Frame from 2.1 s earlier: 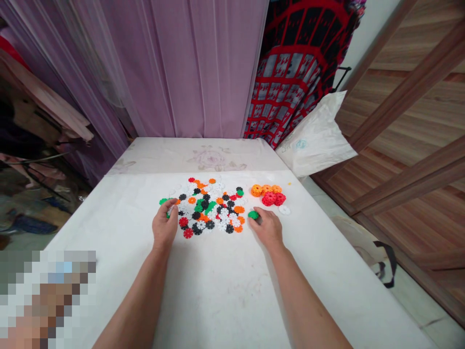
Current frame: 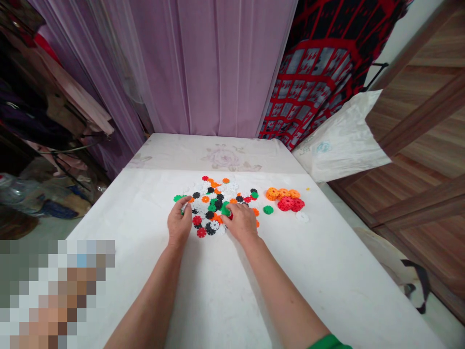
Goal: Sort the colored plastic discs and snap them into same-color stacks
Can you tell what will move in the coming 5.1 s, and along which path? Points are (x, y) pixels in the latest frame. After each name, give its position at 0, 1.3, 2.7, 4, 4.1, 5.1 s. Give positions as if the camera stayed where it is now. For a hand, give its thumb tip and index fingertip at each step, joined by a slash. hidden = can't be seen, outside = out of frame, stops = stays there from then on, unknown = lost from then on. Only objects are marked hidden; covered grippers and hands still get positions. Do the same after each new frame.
green plastic disc: (226, 209) (270, 207) hidden hidden hidden hidden
green plastic disc: hidden (226, 203) (226, 203) (230, 204) (236, 201) (271, 207)
right hand: (224, 215)/(225, 209) (269, 210)/(276, 196) (258, 209)/(255, 200) (229, 206)/(230, 193) (237, 204)/(239, 191) (269, 210)/(276, 197)

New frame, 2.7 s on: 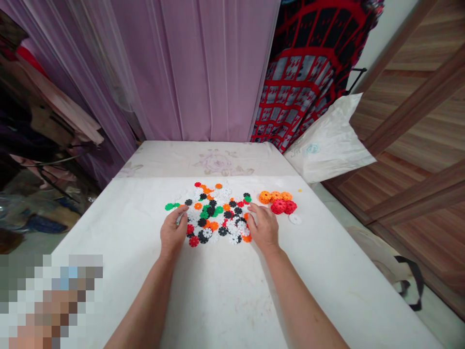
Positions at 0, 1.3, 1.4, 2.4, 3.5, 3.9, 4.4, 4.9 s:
green plastic disc: (219, 209) (222, 210) (229, 207) (264, 211) hidden hidden hidden hidden
right hand: (251, 214)/(247, 205) (222, 213)/(222, 199) (230, 210)/(231, 197) (263, 215)/(269, 200) (265, 217)/(268, 203) (260, 216)/(264, 203) stops

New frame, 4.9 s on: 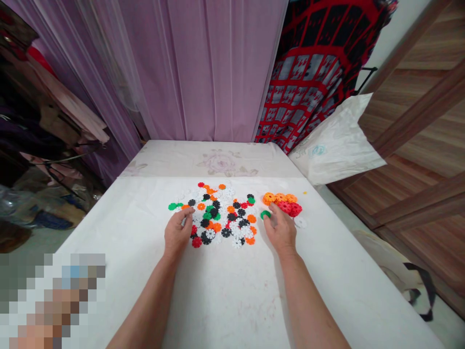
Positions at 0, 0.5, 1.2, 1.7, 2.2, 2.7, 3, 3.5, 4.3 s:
left hand: (189, 215)/(193, 211) (215, 232)/(215, 218) (170, 215)/(171, 210) (187, 215)/(180, 204) (222, 225)/(222, 209) (206, 221)/(200, 206) (199, 203)/(192, 192) (211, 190)/(207, 181) (176, 211)/(174, 201)
right hand: (266, 215)/(269, 205) (258, 216)/(255, 209) (228, 227)/(221, 221) (207, 234)/(201, 225) (239, 219)/(233, 210) (226, 226)/(225, 213) (234, 203)/(237, 194) (229, 190)/(228, 182) (243, 213)/(236, 208)

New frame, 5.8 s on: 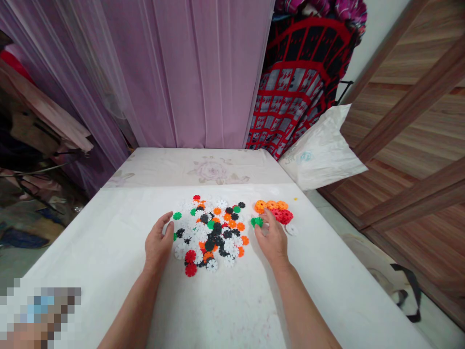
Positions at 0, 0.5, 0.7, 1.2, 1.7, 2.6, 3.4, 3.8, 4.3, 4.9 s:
green plastic disc: (237, 209) (237, 209) (237, 209) (237, 209) (237, 209) (237, 209) (237, 209) (240, 210) (258, 223) (258, 222)
right hand: (259, 225)/(261, 210) (250, 224)/(255, 210) (249, 222)/(255, 210) (253, 223)/(257, 211) (253, 226)/(259, 213) (248, 220)/(246, 208) (237, 210)/(237, 204) (241, 212)/(238, 208) (261, 225)/(258, 226) (259, 224)/(257, 224)

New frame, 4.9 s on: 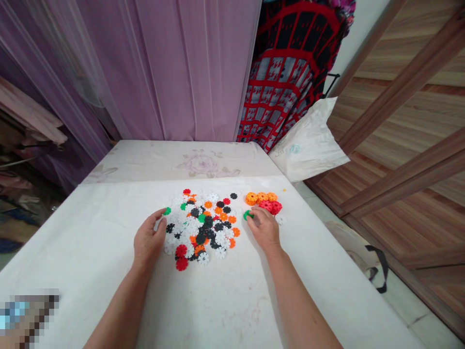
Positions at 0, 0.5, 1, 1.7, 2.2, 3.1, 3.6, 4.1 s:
right hand: (250, 216)/(248, 215) (252, 220)/(252, 219) (251, 220)/(247, 212) (245, 215)/(243, 209) (259, 225)/(256, 219) (245, 216)/(247, 208) (251, 219)/(253, 210) (248, 219)/(251, 209)

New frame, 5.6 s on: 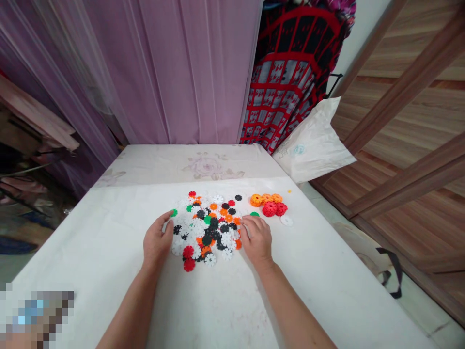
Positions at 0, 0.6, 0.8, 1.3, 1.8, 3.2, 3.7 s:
green plastic disc: (207, 220) (208, 219) (216, 213) (256, 214) (254, 215) hidden hidden
right hand: (243, 224)/(239, 223) (207, 222)/(204, 216) (216, 217)/(214, 205) (255, 217)/(258, 204) (259, 216)/(260, 204) (216, 229)/(209, 223) (228, 233)/(220, 230)

